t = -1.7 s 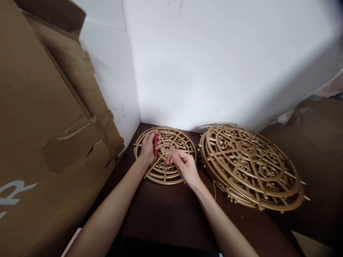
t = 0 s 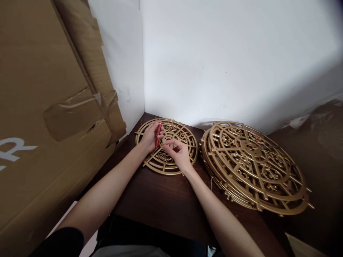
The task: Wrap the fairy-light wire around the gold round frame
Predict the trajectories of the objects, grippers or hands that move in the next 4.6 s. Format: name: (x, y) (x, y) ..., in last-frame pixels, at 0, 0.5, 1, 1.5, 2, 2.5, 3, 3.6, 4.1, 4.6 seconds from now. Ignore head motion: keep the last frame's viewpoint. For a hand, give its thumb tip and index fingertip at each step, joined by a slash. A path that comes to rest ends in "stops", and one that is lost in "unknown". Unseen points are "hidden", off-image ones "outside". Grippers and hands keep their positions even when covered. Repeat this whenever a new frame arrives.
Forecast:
thin gold fairy-light wire: (162, 143) (170, 142) (157, 149) (158, 149) (160, 148) (162, 150) stops
left hand: (161, 122)/(161, 123) (161, 123)/(161, 124) (160, 123)/(161, 123) (158, 123)/(159, 125) (160, 125)/(159, 127) (160, 126)/(161, 129) stops
right hand: (164, 145)/(164, 147) (172, 143)/(171, 144) (159, 151)/(157, 151) (159, 150)/(159, 151) (162, 149)/(162, 150) (163, 149)/(163, 155) (163, 150)/(164, 156) (162, 151)/(163, 158) (162, 151)/(163, 158) (162, 150)/(162, 155)

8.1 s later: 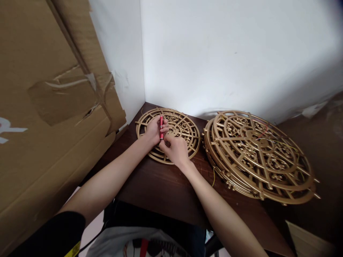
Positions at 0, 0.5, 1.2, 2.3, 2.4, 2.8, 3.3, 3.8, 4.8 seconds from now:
red cylindrical battery: (161, 128) (161, 128) (156, 122) (159, 126) stops
thin gold fairy-light wire: (161, 141) (161, 141) (177, 126) (161, 138) (161, 138) (161, 139) (162, 140) (162, 140) (175, 127)
left hand: (163, 117)/(163, 119) (163, 117)/(162, 118) (155, 110)/(155, 113) (159, 115)/(157, 117) (159, 115)/(157, 117) (160, 116)/(158, 118) (161, 116)/(160, 119) (161, 116)/(160, 119) (167, 115)/(167, 116)
right hand: (163, 141)/(164, 148) (162, 142)/(164, 149) (181, 127)/(174, 129) (163, 139)/(163, 146) (163, 139)/(163, 146) (163, 140)/(164, 148) (164, 140)/(164, 147) (164, 140)/(165, 147) (179, 128)/(174, 128)

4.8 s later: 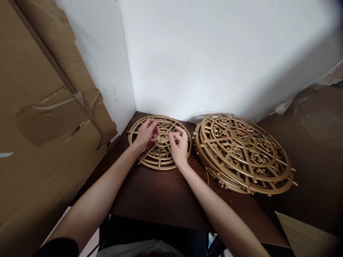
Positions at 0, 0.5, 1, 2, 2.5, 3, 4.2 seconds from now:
red cylindrical battery: (152, 136) (156, 133) (163, 138) (148, 125) (147, 126) hidden hidden
thin gold fairy-light wire: (167, 134) (167, 133) (174, 137) (157, 115) (156, 116) (155, 116) (153, 114)
left hand: (158, 123)/(158, 124) (164, 134)/(167, 127) (172, 142)/(174, 143) (157, 121)/(157, 120) (156, 119)/(158, 122) stops
right hand: (170, 134)/(165, 135) (174, 133)/(168, 135) (185, 131)/(179, 133) (169, 139)/(168, 134) (168, 140)/(165, 138) (168, 137)/(167, 145) (173, 132)/(168, 135)

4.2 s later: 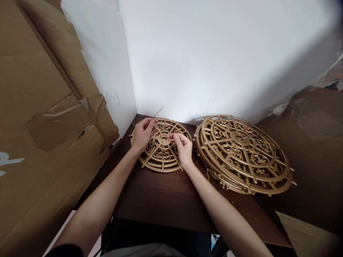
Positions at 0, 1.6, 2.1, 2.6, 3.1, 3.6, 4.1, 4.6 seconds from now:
red cylindrical battery: hidden hidden (147, 128) (161, 137) (157, 133) (160, 137) (162, 137) (160, 134)
thin gold fairy-light wire: (154, 117) (151, 117) (154, 120) (169, 135) (168, 128) (170, 130) (170, 136) (172, 134)
left hand: (156, 121)/(158, 123) (154, 119)/(157, 121) (158, 123)/(160, 121) (172, 139)/(175, 135) (169, 131)/(169, 134) (170, 136)/(171, 140) (170, 138)/(171, 139) (170, 135)/(169, 137)
right hand: (174, 135)/(170, 137) (170, 142)/(165, 139) (175, 141)/(169, 140) (174, 142)/(169, 138) (177, 141)/(168, 144) (171, 138)/(170, 130) (171, 138)/(172, 137) (176, 136)/(176, 134)

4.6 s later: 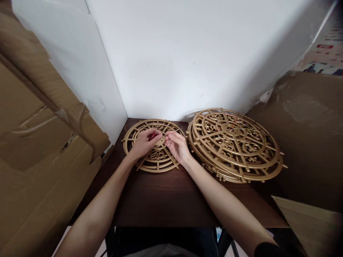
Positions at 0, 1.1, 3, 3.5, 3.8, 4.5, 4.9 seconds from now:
right hand: (168, 136)/(167, 134) (160, 140)/(159, 141) unknown

